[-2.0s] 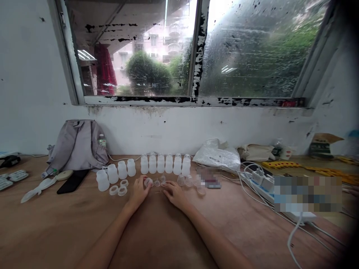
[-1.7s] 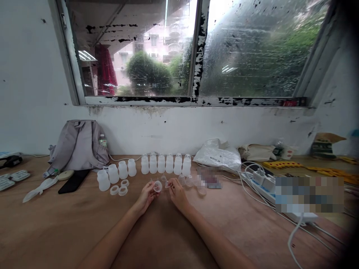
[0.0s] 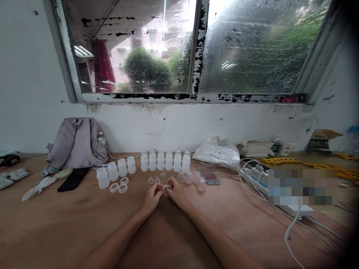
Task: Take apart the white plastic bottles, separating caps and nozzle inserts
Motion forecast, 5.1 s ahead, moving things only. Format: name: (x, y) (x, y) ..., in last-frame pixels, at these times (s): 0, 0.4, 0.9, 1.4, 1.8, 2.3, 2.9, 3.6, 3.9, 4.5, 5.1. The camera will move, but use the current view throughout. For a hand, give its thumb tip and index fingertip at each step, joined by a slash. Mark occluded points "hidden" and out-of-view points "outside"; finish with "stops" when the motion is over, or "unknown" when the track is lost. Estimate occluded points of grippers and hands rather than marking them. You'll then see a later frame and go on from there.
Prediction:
white plastic bottle: (131, 166) (131, 166) (134, 167) (158, 185) (157, 186) (156, 187) (157, 189) (161, 190) (161, 194) (157, 188) (157, 189)
white plastic screw ring: (165, 190) (170, 186) (171, 183) (169, 177) (164, 181) (165, 183) (166, 182) (168, 184) (168, 184) (165, 182) (165, 186)
clear silicone nozzle insert: (165, 188) (170, 185) (172, 183) (169, 177) hidden hidden hidden hidden hidden (169, 180) (170, 184)
left hand: (162, 192)/(165, 189) (144, 176)/(145, 167) (138, 167)/(138, 165) (163, 191)/(159, 177) (159, 192)/(157, 182) (158, 193)/(157, 181) (160, 189)/(160, 184) (165, 195)/(164, 184) unknown
right hand: (168, 188)/(167, 186) (172, 186)/(166, 183) (173, 183)/(169, 178) (174, 177)/(170, 171) (169, 180)/(170, 171) (170, 178)/(172, 182) (167, 183)/(165, 179) (168, 180)/(165, 181) (169, 180)/(165, 178) (179, 175)/(179, 167) (179, 178)/(179, 176)

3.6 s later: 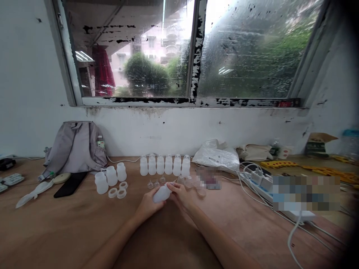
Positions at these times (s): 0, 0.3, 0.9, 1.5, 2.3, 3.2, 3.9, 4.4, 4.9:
white plastic bottle: (161, 195) (161, 199) (157, 192) (156, 194) (157, 197) (165, 195) (160, 189) (135, 168) (136, 168)
white plastic screw ring: (168, 188) (168, 189) (165, 187) (165, 191) (166, 192) (171, 188) (162, 181) (136, 162) (135, 161)
clear plastic cap: hidden hidden (180, 181) (179, 186) (172, 191) (173, 186) (163, 178) (136, 159) (135, 158)
right hand: (168, 184)/(165, 185) (169, 184)/(165, 183) (179, 179)/(178, 171) (179, 182)/(179, 180) (173, 184)/(173, 189) unknown

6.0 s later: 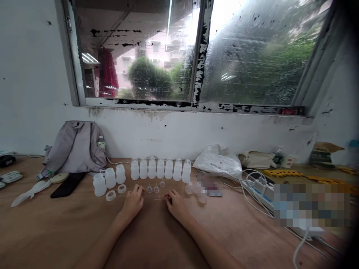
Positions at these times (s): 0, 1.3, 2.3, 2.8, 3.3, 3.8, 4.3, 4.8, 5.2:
white plastic bottle: (121, 175) (121, 175) (121, 175) (121, 175) (121, 175) (121, 175) (121, 174) (154, 196) (157, 192)
white plastic screw ring: hidden (143, 186) (158, 202) (158, 199) (162, 199) (164, 199) (170, 198) (168, 191) (166, 186)
clear silicone nozzle insert: (156, 189) (156, 191) (159, 201) (159, 198) (162, 197) (165, 197) (170, 197) (169, 191) (167, 186)
left hand: (140, 197)/(145, 193) (145, 188)/(144, 181) (159, 207)/(160, 193) (157, 195)/(158, 196) (157, 201)/(161, 198) (155, 204)/(161, 196) (123, 167)/(123, 167) (154, 188)/(156, 185) (160, 198)/(156, 186)
right hand: (168, 198)/(165, 198) (157, 192)/(158, 190) (167, 192)/(163, 191) (165, 203)/(159, 195) (166, 198)/(163, 196) (169, 198)/(164, 194) (173, 200)/(163, 192) unknown

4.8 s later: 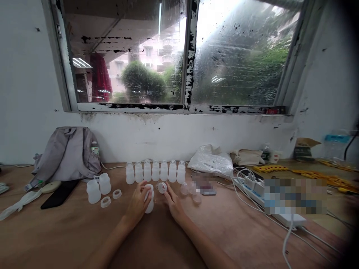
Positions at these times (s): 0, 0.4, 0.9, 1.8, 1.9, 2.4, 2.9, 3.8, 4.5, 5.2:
white plastic bottle: (149, 200) (152, 195) (148, 199) (148, 198) (148, 198) (149, 200) (150, 203) (151, 207) stops
left hand: (149, 192)/(151, 188) (155, 201)/(151, 189) (149, 204)/(149, 192) (148, 204)/(149, 192) (148, 204)/(149, 192) (148, 206)/(151, 194) (150, 210)/(152, 196) (154, 203)/(157, 201) (157, 205)/(160, 203) (154, 201)/(160, 207)

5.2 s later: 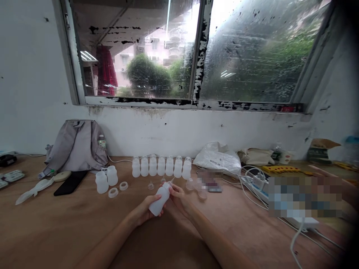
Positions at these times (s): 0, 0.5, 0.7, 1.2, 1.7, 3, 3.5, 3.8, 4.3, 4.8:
white plastic bottle: (136, 168) (136, 168) (136, 168) (136, 168) (136, 168) (136, 170) (128, 167) stops
white plastic bottle: (159, 202) (160, 199) (160, 199) (156, 194) (157, 194) hidden hidden hidden hidden hidden
white plastic screw ring: (167, 189) (168, 195) (168, 195) (164, 189) (166, 189) (132, 162) (127, 163) stops
clear silicone nozzle insert: (171, 182) (173, 193) (173, 193) (168, 187) (170, 188) hidden hidden hidden hidden hidden
clear plastic cap: (190, 185) (189, 184) (189, 184) (173, 185) (171, 188) (131, 159) (127, 159) stops
left hand: (160, 194)/(166, 200) (161, 205)/(161, 190) (160, 205)/(161, 190) (157, 201)/(157, 186) (158, 202)/(158, 187) (140, 174)/(134, 167) (131, 171)/(129, 168) unknown
right hand: (171, 188)/(164, 184) (177, 182)/(176, 176) (185, 183)/(186, 175) (176, 182)/(176, 182) (172, 185)/(173, 186) (172, 185)/(172, 180) (171, 186)/(170, 185) (171, 187)/(169, 185) (170, 187)/(169, 186) (167, 193)/(165, 195)

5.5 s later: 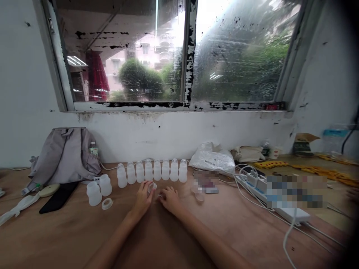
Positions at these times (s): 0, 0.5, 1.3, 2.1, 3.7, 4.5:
white plastic bottle: (105, 185) (105, 185) (105, 185) (105, 185) (142, 194) (156, 199)
white plastic screw ring: (152, 188) (163, 197) (163, 199) (165, 196) hidden (164, 193)
clear silicone nozzle insert: (165, 190) (169, 193) (165, 198) (165, 193) hidden hidden
left hand: (153, 189)/(155, 182) (165, 199)/(165, 190) (162, 196)/(163, 196) (163, 202)/(164, 196) (142, 186)/(145, 186) (157, 205)/(157, 192)
right hand: (160, 197)/(160, 194) (171, 195)/(168, 186) (171, 199)/(165, 191) (168, 195)/(166, 192) unknown

